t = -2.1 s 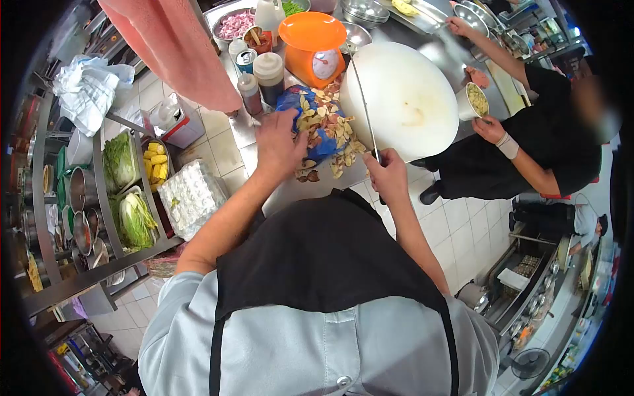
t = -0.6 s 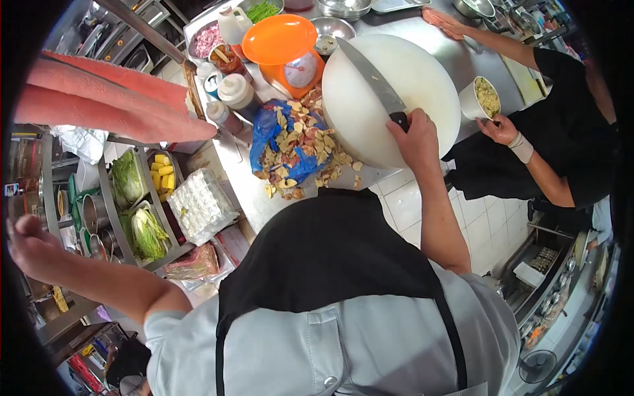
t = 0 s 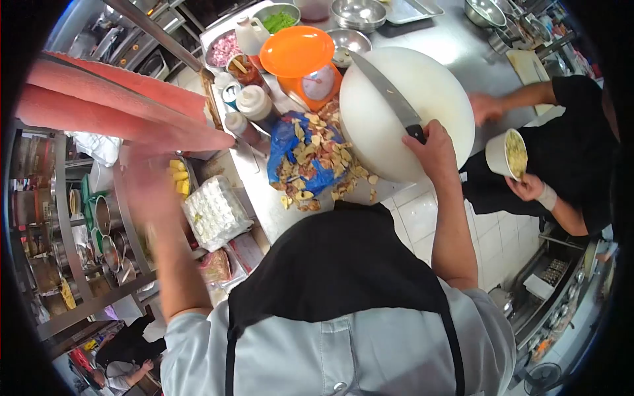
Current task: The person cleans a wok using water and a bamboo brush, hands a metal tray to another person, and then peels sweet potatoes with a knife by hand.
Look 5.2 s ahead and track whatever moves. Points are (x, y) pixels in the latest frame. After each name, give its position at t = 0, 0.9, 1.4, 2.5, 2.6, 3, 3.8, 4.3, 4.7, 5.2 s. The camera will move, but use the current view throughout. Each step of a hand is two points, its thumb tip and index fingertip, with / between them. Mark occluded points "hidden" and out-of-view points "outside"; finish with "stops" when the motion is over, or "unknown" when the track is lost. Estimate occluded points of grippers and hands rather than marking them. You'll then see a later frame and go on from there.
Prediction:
blue plastic bag: (301, 153) (296, 159) (293, 159) (305, 170) (305, 171) (296, 178) (302, 172) (310, 176) (306, 178) (304, 181)
round brown sweet potato: hidden (287, 152) (277, 148) (299, 117) (298, 122) (294, 125) stops
long red sweet potato: hidden hidden hidden (292, 148) (294, 150) (303, 140) (322, 119) (333, 118) (334, 120) (334, 123)
left hand: (175, 158)/(149, 139) (279, 130)/(283, 124) (272, 133)/(278, 128) (288, 151)/(283, 142) (290, 155)/(289, 144) (275, 159)/(282, 147) (281, 163)/(282, 151) (296, 161)/(296, 142) (288, 162)/(287, 145) (273, 164)/(277, 157)
right hand: (407, 140)/(425, 135) (301, 155)/(304, 146) (295, 160)/(302, 142) (320, 122)/(324, 115) (320, 123)/(322, 117) (292, 165)/(288, 145) (308, 120)/(314, 104) (314, 104)/(316, 88) (307, 121)/(305, 103) (301, 151)/(297, 129)

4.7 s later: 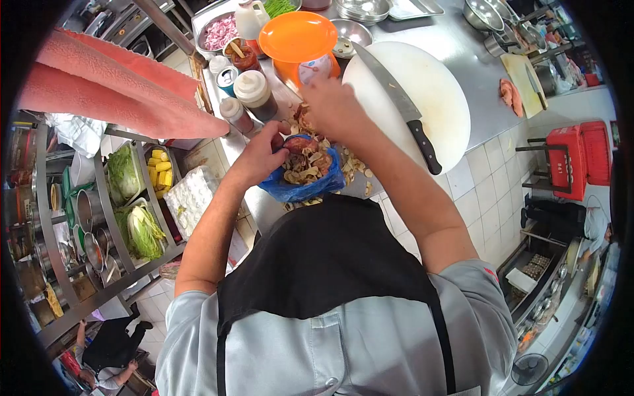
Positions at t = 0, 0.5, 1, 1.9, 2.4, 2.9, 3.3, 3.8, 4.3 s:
large black-handled knife: (400, 99) (400, 99) (400, 99) (400, 99) (400, 99) (400, 99) (402, 101) (398, 119) (338, 122)
blue plastic bag: (305, 170) (301, 173) (297, 167) (284, 167) (292, 172) (294, 173) (302, 180) stops
small tapered sweet potato: (295, 148) hidden hidden (321, 161) (285, 119) (277, 117) (278, 142) (278, 168) (302, 188)
left hand: (287, 153)/(286, 135) (268, 154)/(272, 148) (311, 170)/(301, 156) (328, 173)/(316, 150) (296, 124)/(277, 105) (279, 113)/(268, 100) (284, 141)/(276, 126) (256, 163)/(263, 158) (297, 196)/(298, 172)
right hand: (308, 111)/(307, 92) (307, 142)/(303, 119) (322, 121)/(323, 105) (337, 180)/(342, 169) (334, 181)/(335, 157) (338, 179)/(334, 174) (392, 145)/(404, 133) (401, 171)/(412, 167) (364, 197)/(362, 189)

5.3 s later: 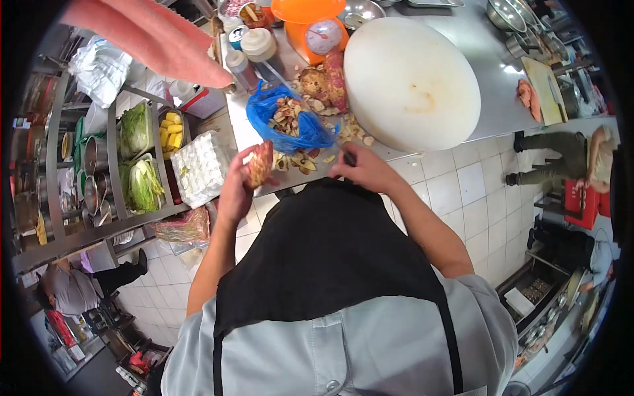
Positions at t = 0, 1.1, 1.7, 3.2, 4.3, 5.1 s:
large black-handled knife: (348, 157) (291, 113) (262, 171) (286, 109) (286, 106) (277, 101)
small tapered sweet potato: (260, 164) (274, 137) (283, 148) (290, 156) (286, 151) (285, 143)
left hand: (250, 166)/(258, 145) (259, 126)/(280, 122) (266, 143)/(293, 142) (273, 133)/(295, 132) (271, 131)/(291, 132) (268, 123)/(291, 128)
right hand: (334, 171)/(338, 165) (319, 155)/(338, 144) (292, 186)/(318, 165) (313, 133)/(331, 141) (313, 125)/(331, 136) (306, 126)/(324, 140)

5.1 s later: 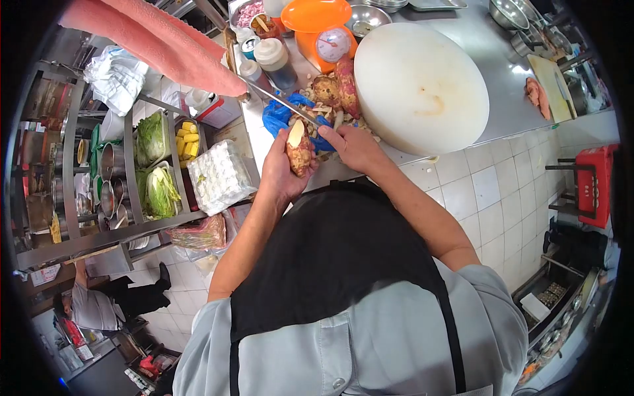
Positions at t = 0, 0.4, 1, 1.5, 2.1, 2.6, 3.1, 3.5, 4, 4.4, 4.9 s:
large black-handled knife: (291, 108) (279, 133) (286, 121) (272, 144) (272, 137) (268, 147) (292, 111) (294, 111) (292, 111) (283, 123) (293, 104)
small tapered sweet potato: (299, 148) (298, 158) (297, 157) (294, 158) (294, 155) (292, 159) (296, 153) (297, 150) (294, 151) (297, 155) (301, 150)
right hand: (319, 131)/(337, 145) (313, 153)/(335, 152) (315, 142)/(337, 145) (306, 155)/(329, 154) (306, 154)/(329, 151) (301, 161)/(324, 156) (320, 133)/(340, 142) (323, 132)/(342, 139) (318, 131)/(336, 139) (313, 144)/(334, 146) (320, 126)/(339, 135)

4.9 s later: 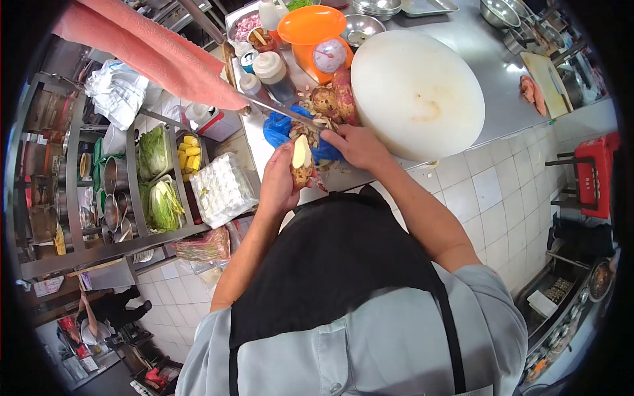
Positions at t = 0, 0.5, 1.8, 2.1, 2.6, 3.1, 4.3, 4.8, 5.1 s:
large black-handled knife: (293, 116) (291, 122) (281, 142) (280, 136) (318, 111) (337, 124) (299, 153) (314, 141) (329, 121)
small tapered sweet potato: (302, 161) (301, 166) (301, 169) (298, 168) (315, 186) (300, 168) (289, 156) (304, 138) (319, 118)
rectangular metal tray: (428, 7) (428, 7) (428, 7) (428, 7) (428, 7) (428, 7) (428, 7) outside (431, 4)
left hand: (287, 144)/(304, 145) (286, 146)/(304, 150) (285, 148)/(302, 145) (283, 148)/(303, 149) (315, 172)/(323, 170) (286, 153)/(302, 153) (268, 138)/(297, 136) (275, 123)/(302, 123) (296, 102)/(319, 105)
right hand: (320, 136)/(339, 145) (319, 142)/(336, 147) (313, 151)/(332, 155) (313, 155)/(332, 159) (344, 129)/(348, 153) (363, 152)/(370, 167) (361, 95)/(367, 98) (411, 19)/(418, 18) (448, 48)/(450, 46)

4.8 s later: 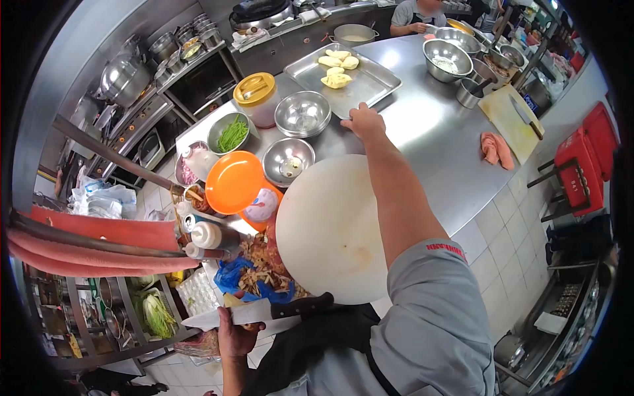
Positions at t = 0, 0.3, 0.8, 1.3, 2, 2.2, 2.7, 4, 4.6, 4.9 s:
large black-handled knife: (250, 312) (256, 300) (268, 303) (259, 310) (225, 313) (232, 310) (264, 269) (239, 282) (230, 294) (226, 303)
small tapered sweet potato: (241, 311) (246, 299) (257, 298) (250, 308) (240, 327) (247, 324) (230, 312) (251, 322) (248, 318) (251, 324)
rectangular metal tray: (343, 79) (364, 97) (396, 133) (389, 141) stops
left hand: (214, 306)/(239, 293) (223, 295)/(247, 281) (233, 295)/(258, 280) (229, 294)/(254, 287) (251, 332)/(246, 313) (256, 329)/(252, 308) (230, 313)/(231, 300) (235, 306)/(252, 311) (233, 306)/(245, 303) (236, 311)/(248, 308)
right hand: (344, 125)/(353, 117) (390, 144)/(393, 140) (433, 193)/(427, 188) (308, 329)/(320, 309) (257, 336)/(272, 329) (267, 328)/(277, 320) (280, 310)/(291, 305) (266, 306)/(282, 300) (259, 313)/(277, 308) (257, 320)/(276, 312)

